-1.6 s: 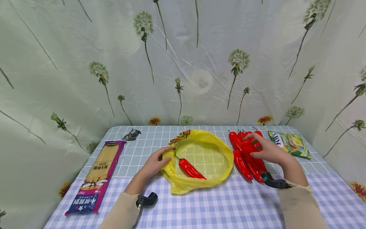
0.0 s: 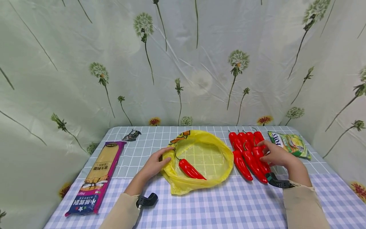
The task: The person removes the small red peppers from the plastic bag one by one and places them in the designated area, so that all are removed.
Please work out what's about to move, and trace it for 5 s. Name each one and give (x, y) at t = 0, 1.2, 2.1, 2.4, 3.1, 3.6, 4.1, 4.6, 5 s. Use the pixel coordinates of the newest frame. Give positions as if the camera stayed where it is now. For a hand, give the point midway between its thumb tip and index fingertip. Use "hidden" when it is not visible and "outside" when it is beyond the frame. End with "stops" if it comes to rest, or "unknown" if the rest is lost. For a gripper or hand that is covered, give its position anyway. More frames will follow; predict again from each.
right hand: (259, 154) (248, 145) (223, 146) (219, 148) (209, 154) (202, 160) (194, 167) (191, 171) (190, 171)

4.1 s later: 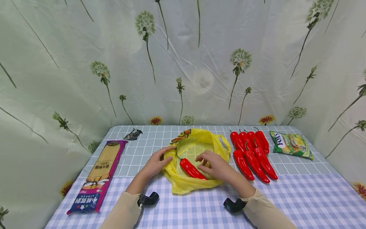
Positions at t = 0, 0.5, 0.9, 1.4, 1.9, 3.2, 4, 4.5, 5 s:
small red pepper: (191, 169) (191, 169) (190, 169) (193, 170) (198, 165) (221, 150) (241, 142) (254, 139) (266, 143)
right hand: (195, 167) (192, 170) (191, 170) (192, 169) (197, 165) (220, 149) (241, 136) (254, 133) (264, 135)

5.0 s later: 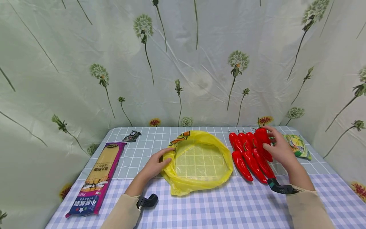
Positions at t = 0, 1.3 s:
small red pepper: (264, 144) (272, 158)
right hand: (262, 136) (269, 150)

